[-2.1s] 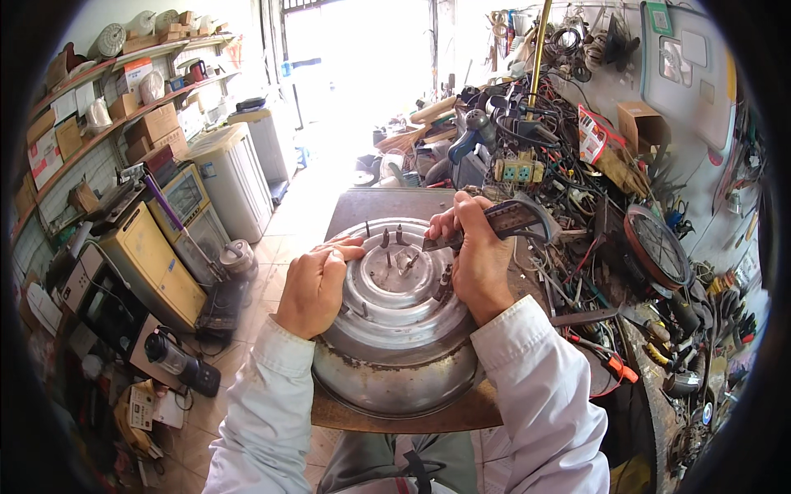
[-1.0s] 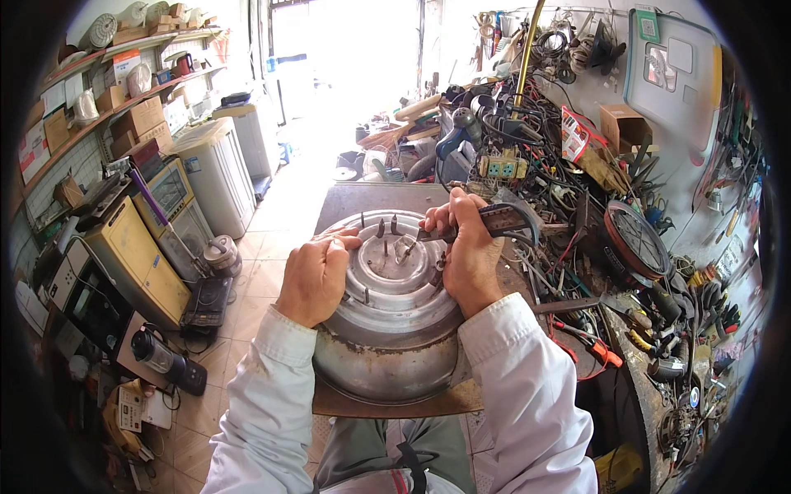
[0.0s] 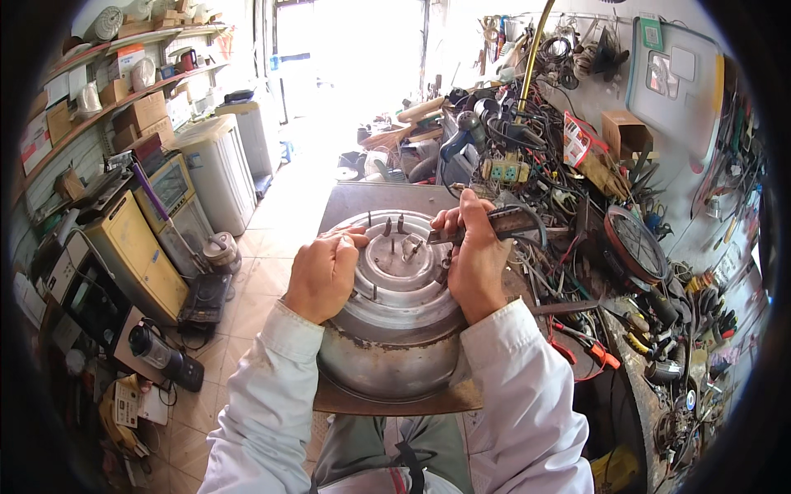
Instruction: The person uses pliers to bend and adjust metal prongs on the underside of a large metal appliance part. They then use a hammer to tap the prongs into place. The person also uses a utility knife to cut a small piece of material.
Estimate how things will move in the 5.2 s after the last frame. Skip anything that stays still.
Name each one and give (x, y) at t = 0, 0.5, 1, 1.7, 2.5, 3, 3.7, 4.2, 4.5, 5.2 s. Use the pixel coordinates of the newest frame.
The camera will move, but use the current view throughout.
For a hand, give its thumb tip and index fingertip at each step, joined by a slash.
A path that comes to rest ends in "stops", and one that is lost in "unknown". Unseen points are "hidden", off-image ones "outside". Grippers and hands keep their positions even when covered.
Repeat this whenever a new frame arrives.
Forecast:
left hand: (346, 239)/(362, 240) (382, 288)/(368, 253) (394, 285)/(355, 238) (395, 292)/(358, 248) (397, 291)/(357, 248) unknown
right hand: (468, 194)/(459, 217) (464, 184)/(457, 207) (457, 182)/(453, 205) (457, 186)/(449, 207) (462, 188)/(452, 210) (463, 188)/(450, 211) (477, 195)/(469, 220) (467, 191)/(459, 222) (472, 191)/(463, 220) (459, 191)/(454, 219)

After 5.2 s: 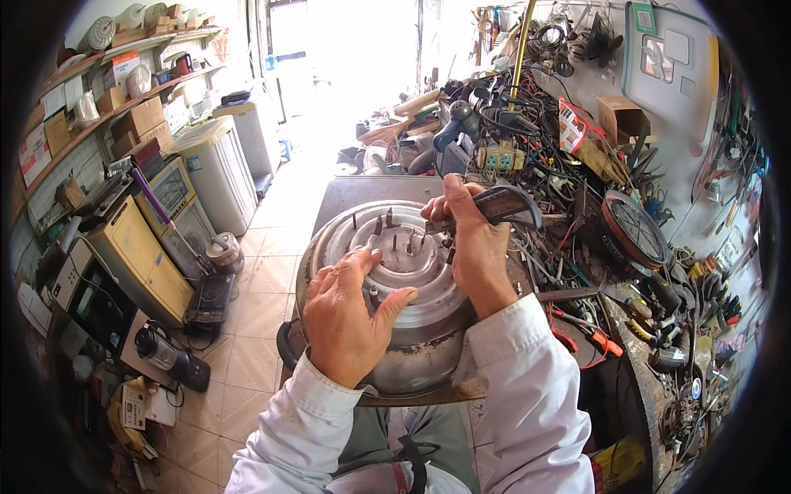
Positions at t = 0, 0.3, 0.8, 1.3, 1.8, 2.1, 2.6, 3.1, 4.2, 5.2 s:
dark utility knife: (482, 211) (486, 213) (487, 215) (490, 215) (488, 214) (485, 218) (493, 217) (496, 220) (493, 216) (501, 221)
left hand: (408, 293)/(364, 251) (414, 292)/(370, 250) (414, 293)/(366, 252) (413, 292)/(365, 251) (412, 293)/(365, 252) (412, 291)/(368, 250) (423, 285)/(376, 250) (423, 289)/(374, 255) (429, 296)/(405, 239) (429, 302)/(404, 272)
right hand: (449, 178)/(446, 206) (460, 177)/(449, 205) (464, 178)/(455, 208) (463, 182)/(462, 213) (460, 180)/(459, 212) (456, 183)/(446, 215) (466, 182)/(467, 212) (471, 185)/(466, 217) (469, 184)/(457, 206) (477, 185)/(477, 214)

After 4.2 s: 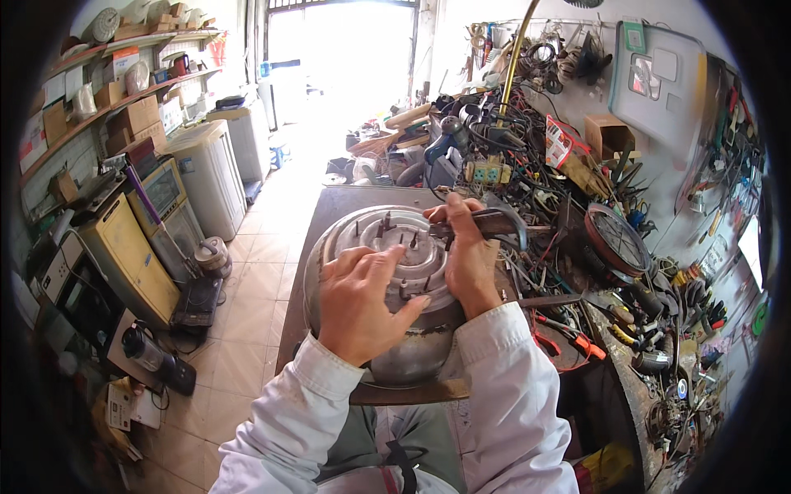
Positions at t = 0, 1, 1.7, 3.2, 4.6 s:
large round metal electric pot with prongs: (389, 294) (391, 291) (391, 292) (398, 281) (401, 277)
left hand: (417, 298)/(395, 244) (416, 304)/(393, 274) (417, 302)/(395, 274) (426, 287)/(410, 254) (427, 286)/(408, 258)
right hand: (455, 194)/(443, 215) (463, 195)/(462, 222) (465, 197)/(455, 218) (466, 191)/(460, 201) (466, 189)/(456, 212)

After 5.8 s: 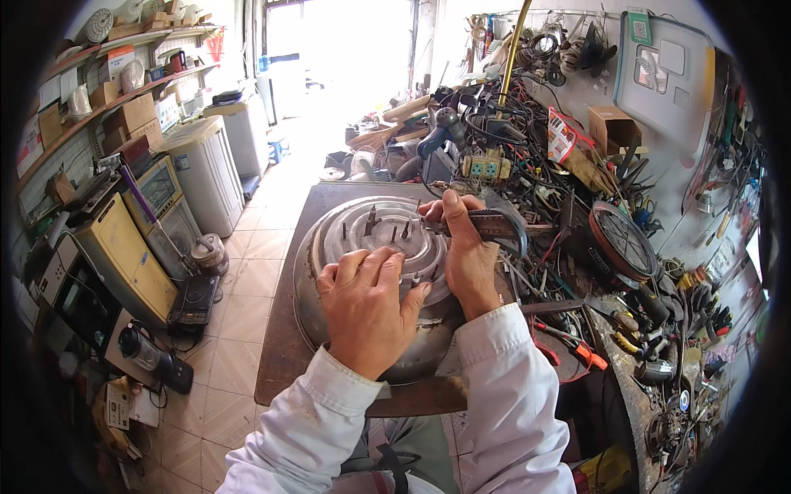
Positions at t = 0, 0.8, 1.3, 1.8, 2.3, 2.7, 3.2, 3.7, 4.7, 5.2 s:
left hand: (423, 286)/(400, 258) (422, 288)/(399, 261) (420, 286)/(399, 259) (420, 287)/(399, 261) (420, 287)/(399, 261) (423, 288)/(401, 260) (420, 283)/(400, 256) (418, 288)/(402, 263) (422, 290)/(407, 262) (402, 292)/(381, 240)

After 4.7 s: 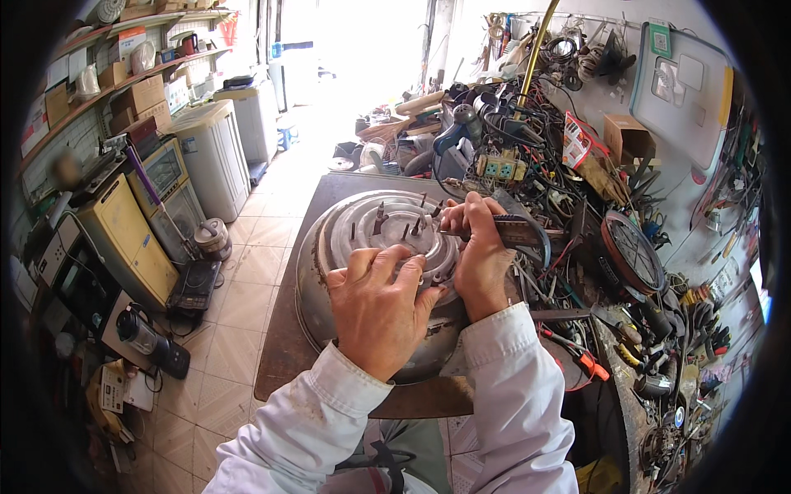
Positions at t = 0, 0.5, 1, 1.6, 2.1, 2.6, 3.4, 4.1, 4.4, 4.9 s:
dark utility knife: (493, 230) (489, 232) (483, 215) (482, 218) (489, 220) (488, 226) (499, 225) (503, 230) (506, 232) (498, 235)
left hand: (435, 291)/(421, 262) (414, 292)/(396, 238) (426, 285)/(403, 249) (426, 288)/(402, 250) (427, 290)/(402, 251) (432, 285)/(409, 251) (443, 288)/(421, 257) (440, 289)/(420, 257) (445, 291)/(422, 259) (407, 281)/(386, 196)
right hand: (471, 197)/(461, 218) (474, 197)/(458, 216) (460, 183)/(458, 207) (458, 185)/(452, 209) (465, 187)/(465, 215) (460, 191)/(458, 219) (478, 190)/(467, 214) (481, 198)/(481, 226) (486, 195)/(478, 223) (485, 200)/(462, 216)

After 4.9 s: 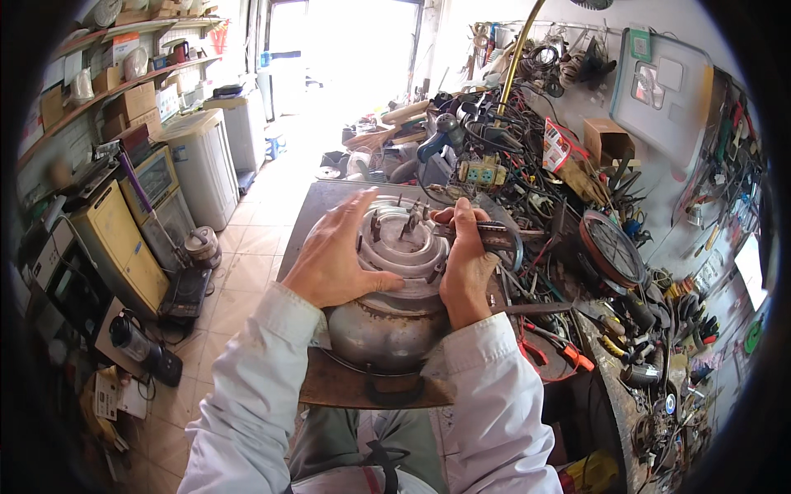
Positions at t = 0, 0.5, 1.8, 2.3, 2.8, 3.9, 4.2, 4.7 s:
large round metal electric pot with prongs: (381, 282) (382, 279) (389, 282) (386, 281) (372, 287) (357, 282) (352, 280) (362, 276)
dark utility knife: (477, 233) (478, 219) (486, 228) (490, 233) (476, 230) (458, 226) (460, 227) (461, 215)
left hand: (394, 278)/(373, 200) (414, 277)/(383, 215) (429, 278)/(392, 225) (426, 282)/(389, 229) (425, 281)/(377, 233) unknown
right hand: (464, 202)/(443, 218) (456, 191)/(456, 216) (466, 196)/(462, 218) (471, 200)/(470, 229) (460, 197)/(447, 217) (440, 195)/(435, 218) (443, 196)/(436, 217) (442, 186)/(436, 203)

